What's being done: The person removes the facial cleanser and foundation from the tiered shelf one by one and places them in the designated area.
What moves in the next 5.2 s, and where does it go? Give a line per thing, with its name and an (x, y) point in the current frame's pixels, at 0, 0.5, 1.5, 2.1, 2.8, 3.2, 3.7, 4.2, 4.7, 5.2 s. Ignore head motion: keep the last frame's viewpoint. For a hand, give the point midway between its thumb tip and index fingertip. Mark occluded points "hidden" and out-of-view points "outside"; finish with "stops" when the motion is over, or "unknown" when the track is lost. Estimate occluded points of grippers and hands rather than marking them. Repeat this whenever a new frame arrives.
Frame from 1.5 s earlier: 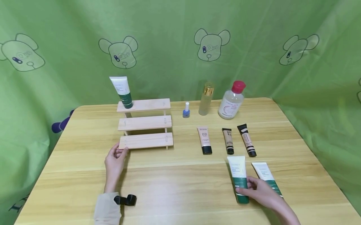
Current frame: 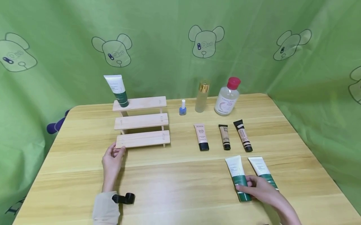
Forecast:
right hand: (247, 182) (249, 180) (253, 174) (244, 164) (222, 154) (212, 150) (198, 140) (181, 131) (167, 122) (158, 116)

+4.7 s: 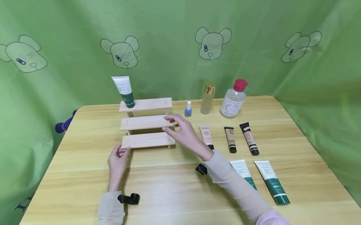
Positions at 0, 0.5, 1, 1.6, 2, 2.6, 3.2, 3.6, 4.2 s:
right hand: (173, 123) (164, 117) (154, 111) (148, 107) (146, 103) (141, 98) (139, 97) stops

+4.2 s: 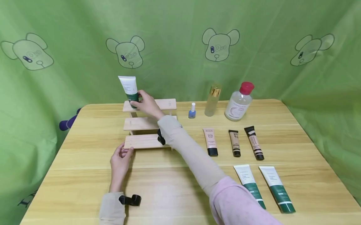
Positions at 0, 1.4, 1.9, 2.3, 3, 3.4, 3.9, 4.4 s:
white and green facial cleanser tube: (130, 91) (139, 97) (143, 106) (150, 109) (167, 117) (176, 122) (190, 128) (199, 134)
right hand: (143, 98) (149, 104) (153, 112) (159, 115) (176, 125) (184, 129) (196, 136) (206, 142)

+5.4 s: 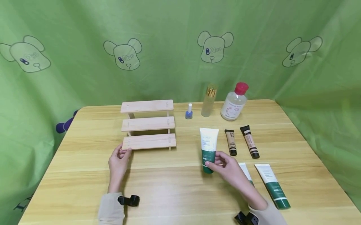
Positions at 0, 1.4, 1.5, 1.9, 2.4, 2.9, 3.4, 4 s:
white and green facial cleanser tube: (209, 150) (215, 180) (216, 181) (217, 184) stops
right hand: (216, 158) (225, 187) (225, 188) (226, 192) (226, 193) (227, 191) (232, 189) (236, 185)

